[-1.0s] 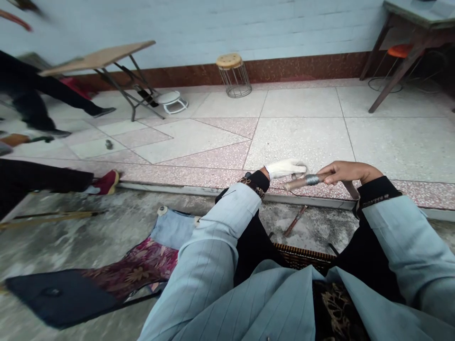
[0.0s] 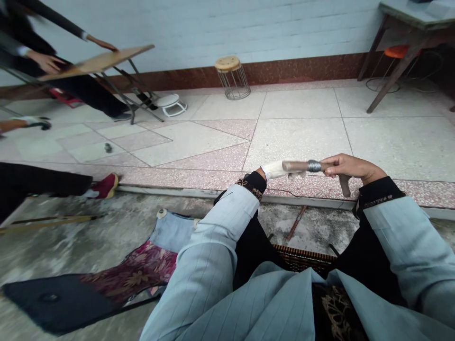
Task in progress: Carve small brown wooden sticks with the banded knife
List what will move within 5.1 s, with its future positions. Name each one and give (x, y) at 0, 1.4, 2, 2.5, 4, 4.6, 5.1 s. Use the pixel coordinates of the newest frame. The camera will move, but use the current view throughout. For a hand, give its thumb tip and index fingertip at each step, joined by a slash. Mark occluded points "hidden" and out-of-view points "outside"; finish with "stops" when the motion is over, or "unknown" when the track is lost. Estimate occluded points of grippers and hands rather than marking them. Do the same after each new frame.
wooden tool with metal band: (315, 167) (320, 148) (320, 148) (317, 169) (324, 144) (319, 171) (316, 152)
left hand: (305, 170)/(304, 175) (311, 179)/(309, 184) (308, 166)/(307, 175) (311, 174)/(307, 178) (306, 168)/(306, 175) (310, 177)/(307, 180) (307, 164)/(306, 171)
right hand: (324, 174)/(317, 172) (326, 156)/(325, 153) (324, 158)/(324, 160) (325, 174)/(324, 171) (329, 153)/(326, 155) (327, 174)/(325, 173) (322, 162)/(316, 161)

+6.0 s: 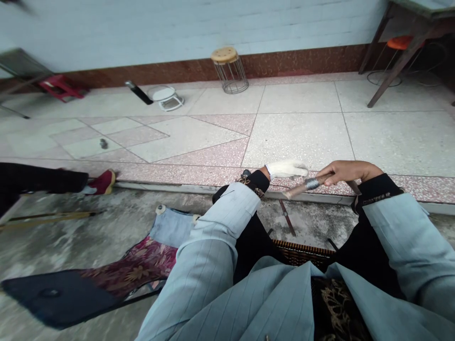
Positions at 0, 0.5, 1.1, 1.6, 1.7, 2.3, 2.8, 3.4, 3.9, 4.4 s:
wooden tool with metal band: (313, 184) (321, 145) (313, 175) (323, 143) (322, 147) (323, 147) (323, 143) (316, 182) (328, 132) (313, 176)
small brown wooden stick: (287, 218) (301, 222) (287, 222) (299, 218) (298, 218) (295, 218) (297, 218) (295, 221) (294, 223) (296, 204)
left hand: (309, 174)/(306, 177) (310, 168)/(308, 175) (305, 169)/(305, 172) (312, 170)/(309, 177) (312, 169)/(308, 177) (309, 161)/(307, 170) (311, 167)/(309, 176) (311, 169)/(308, 173) (307, 166)/(304, 174) (305, 157)/(301, 164)
right hand: (326, 186)/(316, 184) (328, 153)/(326, 149) (325, 180)/(315, 176) (329, 152)/(327, 146) (329, 154)/(328, 149) (327, 157)/(322, 159) (329, 151)/(328, 146) (329, 185)/(319, 183) (330, 145)/(330, 144) (325, 181)/(316, 180)

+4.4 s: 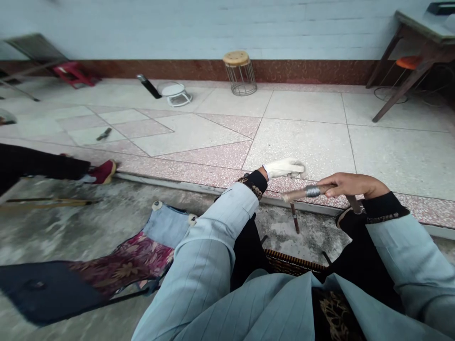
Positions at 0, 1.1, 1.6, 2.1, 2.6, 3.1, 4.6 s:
wooden tool with metal band: (314, 191) (314, 187) (338, 155) (321, 198) (332, 157) (325, 197) (322, 172)
small brown wooden stick: (295, 218) (286, 200) (298, 204) (290, 207) (289, 197) (299, 208) (297, 182)
left hand: (307, 171)/(303, 178) (308, 173)/(304, 178) (317, 184)/(314, 189) (314, 177)/(310, 181) (315, 176)/(312, 183) (317, 191)/(312, 193) (313, 174)/(309, 182)
right hand: (326, 198)/(317, 196) (326, 195)/(318, 191) (340, 165)/(340, 164) (333, 203)/(325, 201) (334, 167)/(336, 170) (335, 200)/(330, 199) (327, 183)/(320, 179)

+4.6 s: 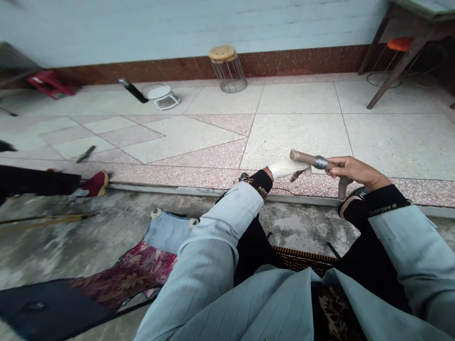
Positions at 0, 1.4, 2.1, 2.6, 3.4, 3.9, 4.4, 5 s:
wooden tool with metal band: (321, 163) (336, 139) (323, 168) (333, 146) (337, 141) (321, 186) (339, 143) (321, 192)
small brown wooden stick: (296, 175) (290, 202) (293, 196) (287, 217) (287, 202) stops
left hand: (313, 166)/(309, 174) (315, 175)/(315, 181) (313, 167)/(312, 173) (319, 180)/(315, 184) (314, 175)/(312, 182) (313, 175)/(308, 179) (314, 176)/(310, 182) (311, 171)/(308, 176)
right hand: (328, 173)/(320, 170) (335, 150)/(335, 151) (330, 178)/(323, 176) (336, 156)/(336, 153) (338, 152)/(338, 153) (331, 191)/(324, 190) (340, 154)/(338, 152) (335, 196)/(323, 192)

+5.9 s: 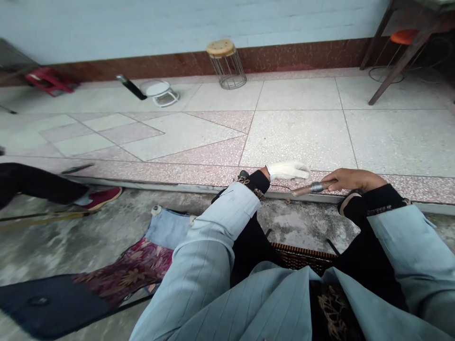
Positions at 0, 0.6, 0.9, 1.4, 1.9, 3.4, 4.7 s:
wooden tool with metal band: (318, 188) (326, 163) (332, 148) (323, 168) (335, 141) (321, 181) (324, 167)
small brown wooden stick: (289, 201) (291, 206) (286, 202) (295, 195) (288, 200) (304, 200) (288, 210)
left hand: (311, 178)/(306, 180) (307, 181)/(303, 182) (311, 164)/(309, 172) (313, 180)/(307, 183) (313, 166)/(312, 175) (314, 181)/(308, 184) (314, 183)/(311, 183)

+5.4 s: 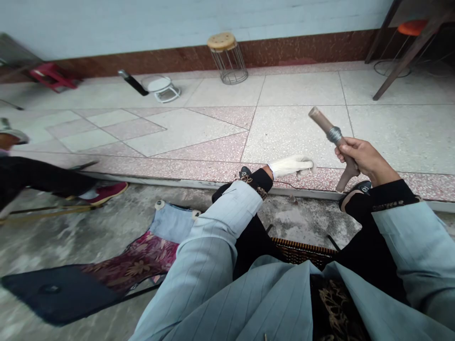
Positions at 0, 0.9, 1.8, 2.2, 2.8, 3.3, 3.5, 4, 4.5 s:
wooden tool with metal band: (336, 136) (348, 127) (327, 182) (336, 152) (331, 150) (327, 176) (340, 139) (330, 154) (328, 164)
small brown wooden stick: hidden (305, 178) (294, 196) (294, 198) (291, 198) (288, 198) (292, 200) (290, 195) (293, 195)
left hand: (317, 164)/(315, 174) (317, 171)/(321, 170) (312, 161)/(307, 170) (313, 161)/(312, 166) (315, 167)/(314, 171) (312, 169)/(310, 171) (316, 163)/(314, 172) (320, 175)/(316, 178) (312, 163)/(311, 168)
right hand: (336, 151)/(331, 150) (349, 140)/(352, 129) (340, 184)/(334, 184) (343, 165)/(334, 161) (338, 159)/(335, 153) (338, 182)/(325, 175) (344, 151)/(337, 148) (338, 161)/(336, 157) (335, 174)/(323, 166)

